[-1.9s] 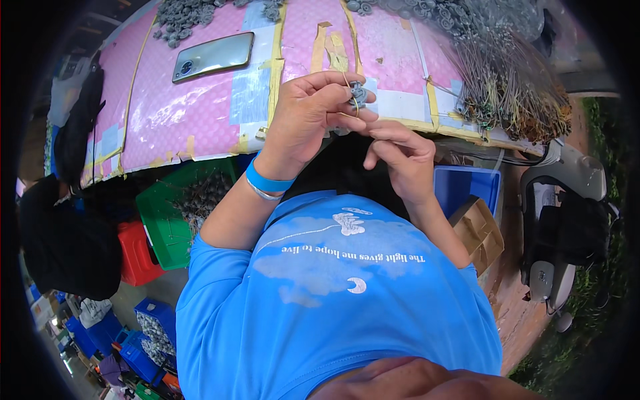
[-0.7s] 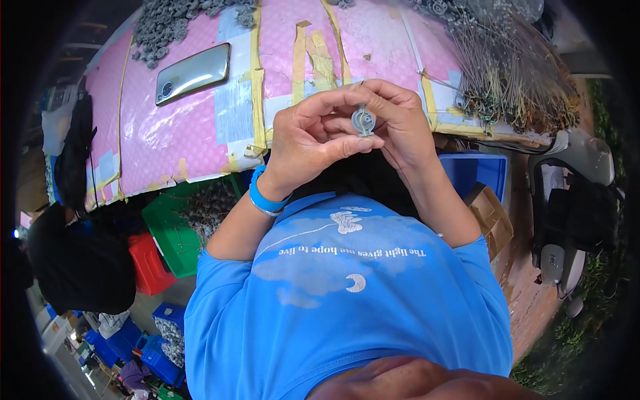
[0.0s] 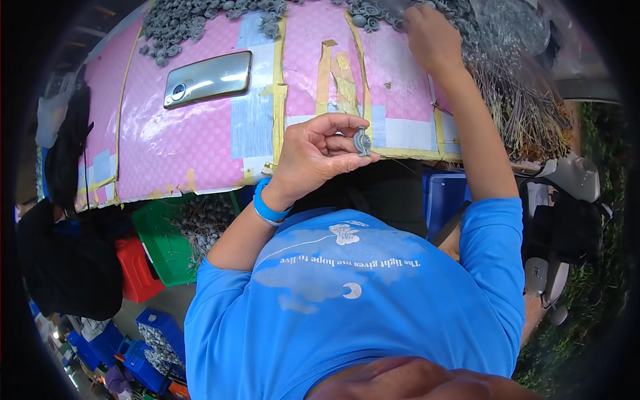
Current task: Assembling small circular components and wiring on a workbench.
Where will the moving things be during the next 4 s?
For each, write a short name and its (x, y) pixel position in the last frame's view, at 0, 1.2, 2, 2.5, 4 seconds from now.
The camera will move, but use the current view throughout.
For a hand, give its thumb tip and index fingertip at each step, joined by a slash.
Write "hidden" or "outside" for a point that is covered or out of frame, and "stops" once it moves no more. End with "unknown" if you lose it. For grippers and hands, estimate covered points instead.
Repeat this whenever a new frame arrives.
grey round plastic base: (362, 142) (359, 143) (373, 143) (362, 183) hidden
thin wire lead with yellow end: (392, 160) hidden (388, 115) (402, 182) hidden
grey domed plastic cap: hidden (367, 140) (376, 134) (373, 183) hidden
left hand: (365, 158)/(365, 123) (363, 154)/(368, 128) (375, 155)/(374, 120) (360, 193)/(358, 174) (281, 25)/(286, 21)
right hand: (406, 22)/(407, 14) (374, 152)/(371, 136) (389, 135)/(375, 115) (382, 194)/(377, 171) (480, 141)/(488, 128)

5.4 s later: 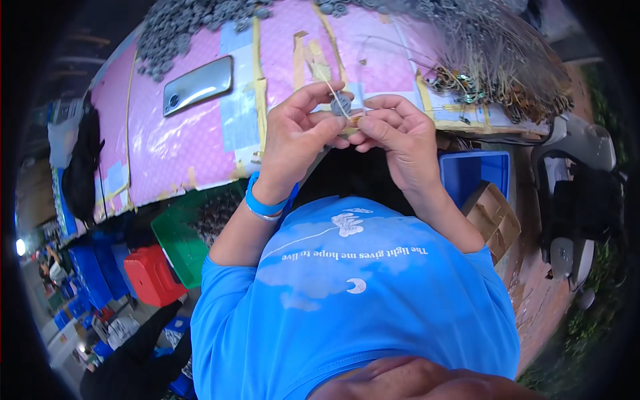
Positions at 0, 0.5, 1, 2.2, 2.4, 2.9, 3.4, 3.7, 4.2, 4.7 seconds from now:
grey round plastic base: (341, 103) (334, 114) (337, 119) (341, 150) (351, 133) (335, 127) (340, 127) (338, 126) (329, 136) (334, 135)
thin wire lead with yellow end: (352, 119) (355, 136) (352, 141) (356, 168) (370, 149) (369, 134) (370, 134) (367, 136) (357, 140) (360, 121)
grey domed plastic cap: hidden hidden hidden hidden hidden hidden (376, 32) (377, 34) (364, 27) (343, 134)
left hand: (343, 119)/(341, 87) (331, 126)/(331, 93) (333, 129)/(336, 97) (335, 141)/(343, 131) (347, 148)/(350, 114) (339, 145)/(336, 109) (344, 143)/(341, 112) (343, 142)/(339, 110) (339, 151)/(327, 118) (339, 149)/(331, 120)
right hand: (368, 120)/(364, 103) (369, 134)/(362, 120) (363, 141)/(358, 128) (355, 113)/(343, 111) (354, 106)/(343, 104) (385, 12)/(382, 9) (382, 17)/(377, 15) (382, 28)/(372, 19) (375, 41)/(369, 28) (358, 144)/(348, 127)

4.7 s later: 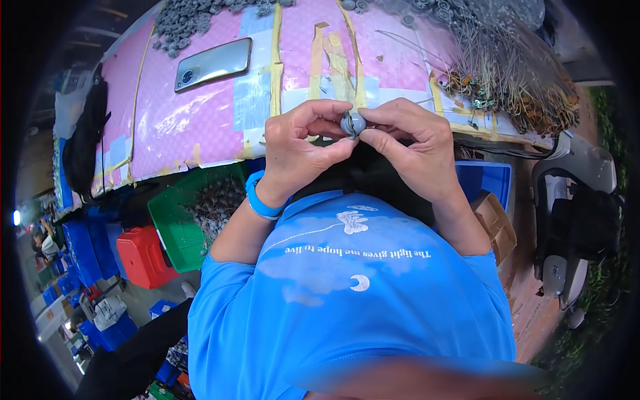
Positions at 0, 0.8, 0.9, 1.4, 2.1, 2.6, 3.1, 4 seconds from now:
grey round plastic base: (348, 123) (368, 123) (371, 119) (341, 123) hidden hidden hidden hidden
thin wire lead with yellow end: (376, 112) (386, 79) (382, 82) (371, 103) hidden hidden hidden hidden
grey domed plastic cap: (357, 123) (371, 118) (372, 113) (347, 119) hidden hidden hidden hidden
grey round plastic base: hidden hidden hidden hidden hidden hidden (236, 2) (354, 113)
left hand: (351, 138)/(346, 108) (367, 138)/(369, 97) (372, 140)/(367, 91) (339, 137)/(332, 121) (170, 207)/(155, 194) (241, 6)/(239, 3) (242, 8)/outside (350, 119)/(357, 92)
right hand: (371, 134)/(363, 116) (384, 120)/(360, 100) (386, 113)/(361, 96) (369, 106)/(360, 96) (453, 92)/(455, 76) (472, 91)/(470, 81) (491, 97)/(498, 93) (383, 129)/(384, 114)

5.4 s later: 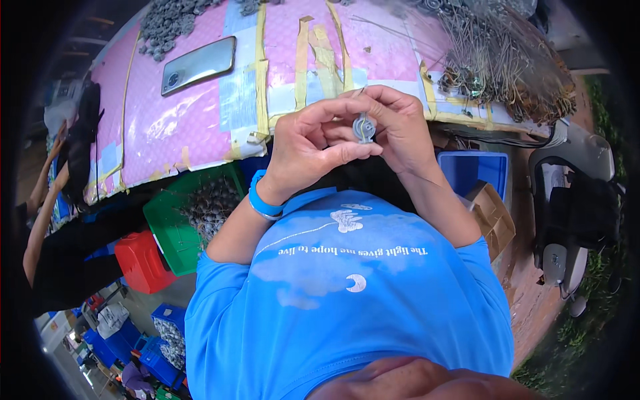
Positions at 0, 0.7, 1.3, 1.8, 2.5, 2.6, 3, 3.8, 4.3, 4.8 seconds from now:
grey round plastic base: (364, 128) (344, 113) (327, 105) (338, 117) (356, 104) (350, 103) (339, 128) (291, 161) (185, 218) hidden
thin wire lead with yellow end: (364, 117) (388, 138) hidden hidden (362, 80) (356, 80) (371, 118) (313, 144) (191, 208) hidden
grey domed plastic cap: hidden (383, 14) (339, 88) (346, 113) (358, 96) (350, 96) (347, 124) (296, 159) (185, 216) hidden
left hand: (361, 148)/(363, 108) (348, 129)/(347, 97) (336, 119)/(325, 87) (341, 126)/(339, 100) (360, 124)/(351, 79) (353, 118)/(342, 83) (331, 143)/(329, 124) (288, 173)/(283, 155) (172, 218)/(161, 209) (236, 21)/(227, 10)
right hand: (361, 97)/(352, 99) (384, 18)/(389, 13) (354, 94)/(344, 75) (353, 123)/(348, 107) (368, 97)/(349, 80) (361, 100)/(349, 79) (361, 131)/(353, 109) (321, 137)/(308, 135) (357, 106)/(346, 95) (447, 58)/(448, 57)

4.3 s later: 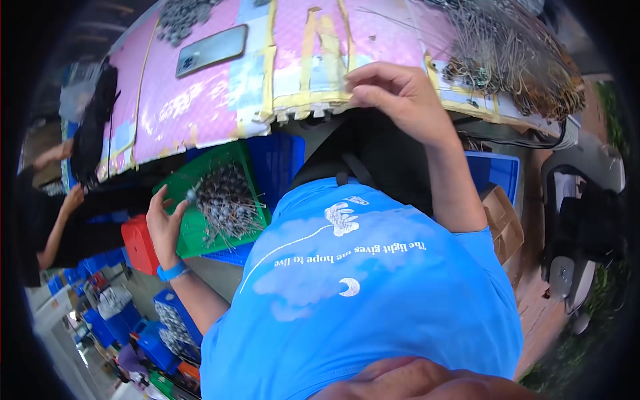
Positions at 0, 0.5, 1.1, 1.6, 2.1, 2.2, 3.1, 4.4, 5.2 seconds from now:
grey round plastic base: hidden hidden (273, 4) (326, 67) (324, 72) (324, 73) (357, 105) (344, 89) (340, 95)
thin wire lead with yellow end: hidden hidden (422, 39) (379, 72) (348, 95) (349, 97) (369, 134) (382, 114) hidden
grey domed plastic cap: hidden hidden hidden hidden hidden hidden hidden (379, 6) (349, 91)
left hand: (179, 195)/(169, 186) (250, 12)/(243, 1) (273, 2)/outside (325, 63)/(333, 46) (320, 73)/(327, 52) (319, 72)/(327, 53) (350, 94)/(361, 84) (348, 101)/(346, 72) (345, 108)/(338, 77)
right hand: (360, 91)/(350, 81) (455, 52)/(456, 51) (443, 34)/(437, 30) (388, 63)/(381, 62) (363, 89)/(362, 87) (362, 92)/(361, 89) (379, 68)/(361, 68) (385, 5)/outside (359, 100)/(352, 83)

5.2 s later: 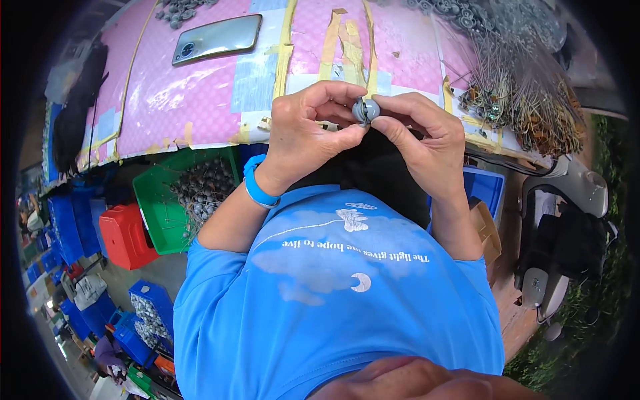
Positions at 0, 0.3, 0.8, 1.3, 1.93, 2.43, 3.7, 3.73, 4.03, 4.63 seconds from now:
grey round plastic base: (360, 111) (354, 114) (379, 119) (358, 107) hidden hidden hidden hidden hidden hidden
thin wire lead with yellow end: hidden hidden (386, 141) (385, 96) hidden hidden hidden hidden hidden hidden
grey round plastic base: hidden hidden hidden hidden hidden outside (365, 106) (365, 106) (358, 101) (375, 140)
thin wire lead with yellow end: hidden hidden hidden hidden hidden (467, 88) (378, 124) (377, 126) (372, 129) (385, 160)
left hand: (363, 126)/(360, 92) (356, 124)/(365, 96) (372, 133)/(384, 92) (355, 119)/(350, 99) (168, 179)/(156, 160) outside (360, 118)/(366, 91) (362, 117)/(368, 89) (355, 108)/(362, 81) (369, 131)/(381, 117)
right hand: (380, 121)/(376, 102) (369, 120)/(367, 107) (395, 109)/(373, 91) (394, 91)/(381, 82) (455, 94)/(457, 82) (467, 96)/(470, 93) (385, 128)/(375, 116) (383, 130)/(374, 119) (376, 135)/(369, 125) (382, 113)/(365, 102)

